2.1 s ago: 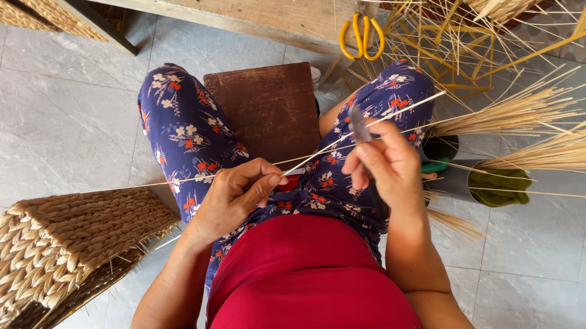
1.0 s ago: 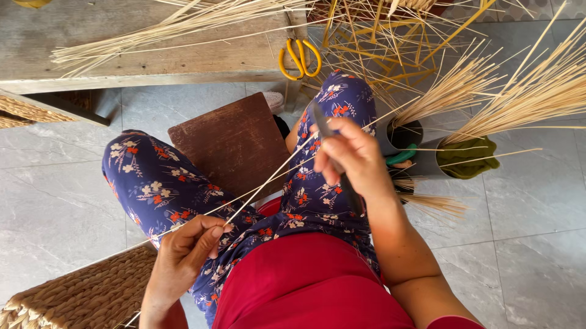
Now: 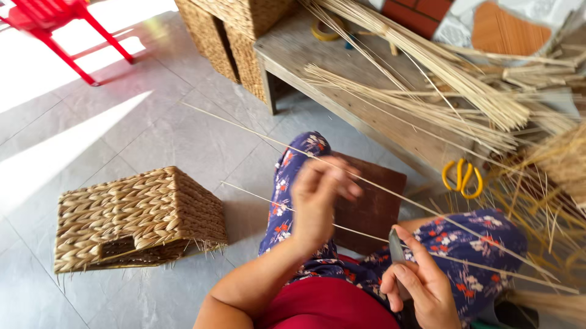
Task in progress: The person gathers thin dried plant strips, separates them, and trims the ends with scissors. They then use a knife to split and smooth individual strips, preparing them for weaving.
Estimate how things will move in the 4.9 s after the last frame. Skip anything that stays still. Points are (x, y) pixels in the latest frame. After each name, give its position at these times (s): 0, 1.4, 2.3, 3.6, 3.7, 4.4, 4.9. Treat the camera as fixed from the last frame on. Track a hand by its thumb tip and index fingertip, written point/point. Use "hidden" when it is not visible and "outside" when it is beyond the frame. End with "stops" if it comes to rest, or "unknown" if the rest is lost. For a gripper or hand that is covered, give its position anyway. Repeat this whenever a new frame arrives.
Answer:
black-handled knife: (403, 279) (442, 253) (408, 281) (456, 284) (476, 290) (462, 288) (583, 328)
thin dried plant strip: (362, 179) (419, 231) (434, 254) (369, 244) (364, 246) (365, 241) (375, 238)
left hand: (336, 173)/(340, 170) (388, 244)/(390, 238) (367, 250)/(376, 246) (329, 246)/(336, 245) (323, 246)/(330, 246) (326, 242)/(333, 245) (350, 230)/(352, 226)
right hand: (402, 266)/(400, 233) (442, 246)/(438, 226) (409, 262)/(407, 241) (457, 263)/(451, 245) (480, 267)/(473, 249) (466, 273)/(466, 241) outside

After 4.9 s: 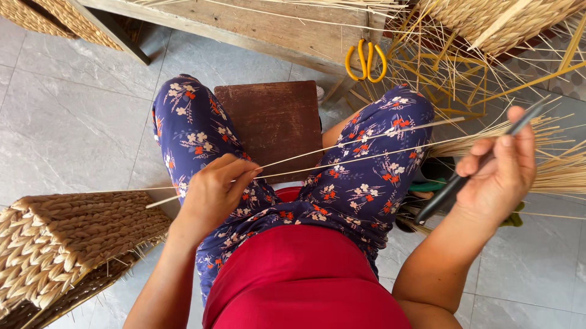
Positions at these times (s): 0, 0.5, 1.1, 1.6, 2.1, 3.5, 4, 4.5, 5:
black-handled knife: (478, 163) (452, 158) (396, 110) (384, 101) (372, 93) (386, 173) (448, 167) (328, 195) (405, 170)
thin dried plant strip: (302, 155) (307, 180) (313, 181) stops
thin dried plant strip: hidden hidden (316, 1) (290, 0) outside (372, 143) (345, 162) (372, 136) (355, 150)
left hand: (254, 172)/(256, 166) (281, 176)/(282, 174) (276, 20)/(286, 6) outside outside (255, 191)/(260, 188) (232, 195)/(237, 194) (275, 173)/(279, 172) (271, 178)/(275, 178)
right hand: (503, 135)/(510, 116) (471, 133)/(470, 116) (397, 118)/(387, 102) unknown

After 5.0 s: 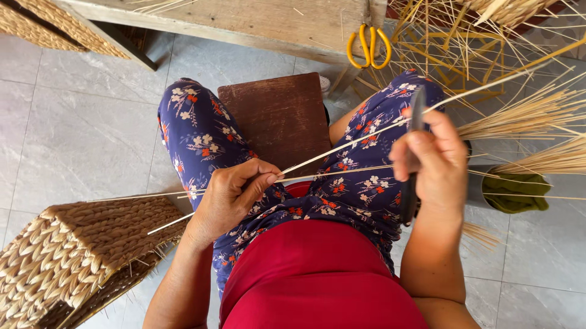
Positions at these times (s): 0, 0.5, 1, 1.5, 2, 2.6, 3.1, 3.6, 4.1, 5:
black-handled knife: (412, 157) (415, 161) (372, 187) (355, 184) (384, 170) (349, 192) (374, 181) (385, 175) (398, 168) (396, 160)
thin dried plant strip: (357, 141) (312, 122) outside (321, 139) (345, 131) (354, 143) (362, 145) (358, 144) (336, 147) (314, 148)
left hand: (274, 175)/(278, 175) (275, 154)/(279, 152) outside (282, 139)/(286, 136) (275, 150)/(272, 133) (295, 172)/(300, 177) (283, 176)/(288, 181) (261, 181)/(269, 182) (223, 183)/(230, 180) (281, 165)/(286, 164)
right hand: (415, 134)/(410, 116) (420, 138)/(414, 111) (367, 170)/(349, 150) (349, 164)/(343, 131) (384, 147)/(377, 117) (339, 175)/(331, 153) (369, 162)/(363, 137) (382, 157)/(381, 129) (398, 147)/(396, 122) (394, 136)/(389, 115)

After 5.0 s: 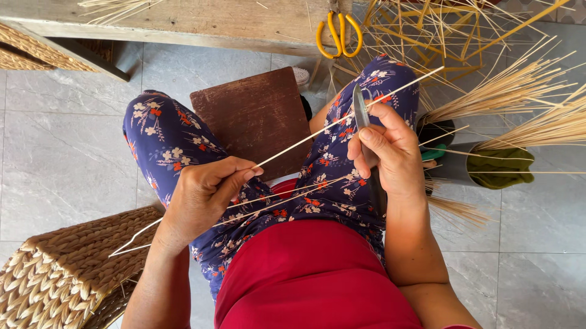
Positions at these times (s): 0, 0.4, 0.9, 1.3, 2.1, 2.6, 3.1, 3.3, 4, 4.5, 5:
black-handled knife: (370, 154) (395, 141) (423, 135) (457, 131) (457, 130) (332, 173) (390, 137) (410, 135) (368, 151) (396, 145) (383, 143)
thin dried plant strip: (284, 152) (274, 155) (269, 155) (243, 142) (245, 153) (290, 148) (245, 172) (227, 160) (269, 164) (262, 156) (260, 172)
left hand: (252, 173)/(258, 170) (250, 170)/(257, 168) (267, 165)/(273, 163) (242, 155)/(249, 152) (256, 161)/(264, 153) (276, 167)/(280, 166) (226, 189)/(233, 184) (219, 180)/(227, 175) (247, 180)/(254, 179) (244, 174)/(251, 173) (242, 180)/(250, 178)
right hand: (365, 130)/(358, 108) (395, 115)/(391, 92) (429, 102)/(428, 80) (473, 94)/(475, 75) (469, 88)/(465, 70) (313, 156)/(303, 128) (390, 106)/(381, 90) (411, 103)/(407, 75) (361, 130)/(351, 110) (394, 122)/(387, 91) (379, 116)/(371, 100)

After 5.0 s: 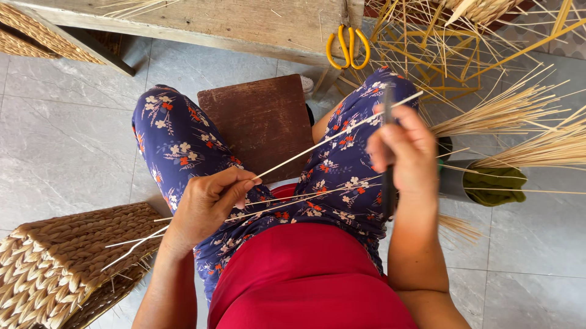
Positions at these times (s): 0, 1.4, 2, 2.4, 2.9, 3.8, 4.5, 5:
black-handled knife: (388, 154) (365, 68) (339, 57) (324, 47) (330, 53) (325, 100) (335, 161) (413, 147)
thin dried plant strip: (261, 175) (257, 215) stops
thin dried plant strip: hidden hidden outside outside outside (215, 33) (310, 127) (278, 159)
left hand: (250, 180)/(258, 179) (214, 27)/(213, 27) outside outside outside (216, 49)/(218, 41) (247, 170)/(253, 164) (220, 185)/(226, 177)
right hand: (386, 127)/(380, 112) (360, 37)/(350, 25) (331, 26)/(322, 23) (314, 20)/(305, 19) (320, 20)/(309, 19) (312, 79)/(298, 61) (321, 140)/(315, 117) (420, 118)/(418, 99)

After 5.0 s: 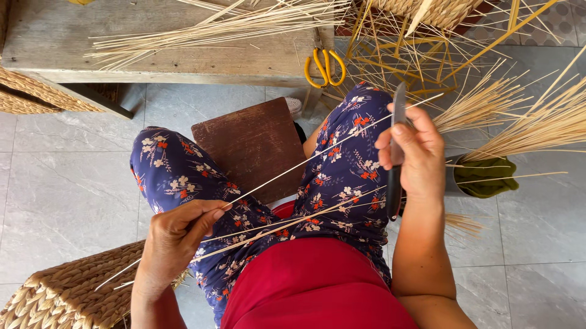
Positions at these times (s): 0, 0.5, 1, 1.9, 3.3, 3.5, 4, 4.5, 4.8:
black-handled knife: (396, 154) (382, 166) (339, 180) (412, 149) (316, 195) (346, 175) (424, 144) (313, 194) (354, 167)
thin dried plant strip: (270, 181) (252, 165) (295, 165) (270, 194) (289, 170) (287, 169) (264, 182) (281, 175) (274, 176)
left hand: (220, 212)/(225, 204) (216, 202)/(222, 194) (243, 202)/(247, 196) (225, 220)/(228, 213) (252, 201)/(257, 196) (243, 203)/(246, 196) (216, 211)/(219, 202) (252, 199)/(256, 195) (234, 204)/(238, 198)
right hand: (398, 126)/(394, 109) (377, 143)/(372, 115) (329, 161)/(320, 146) (418, 121)/(415, 99) (301, 184)/(290, 161) (336, 154)/(328, 137) (435, 116)/(435, 99) (299, 185)/(286, 161) (347, 143)/(338, 129)

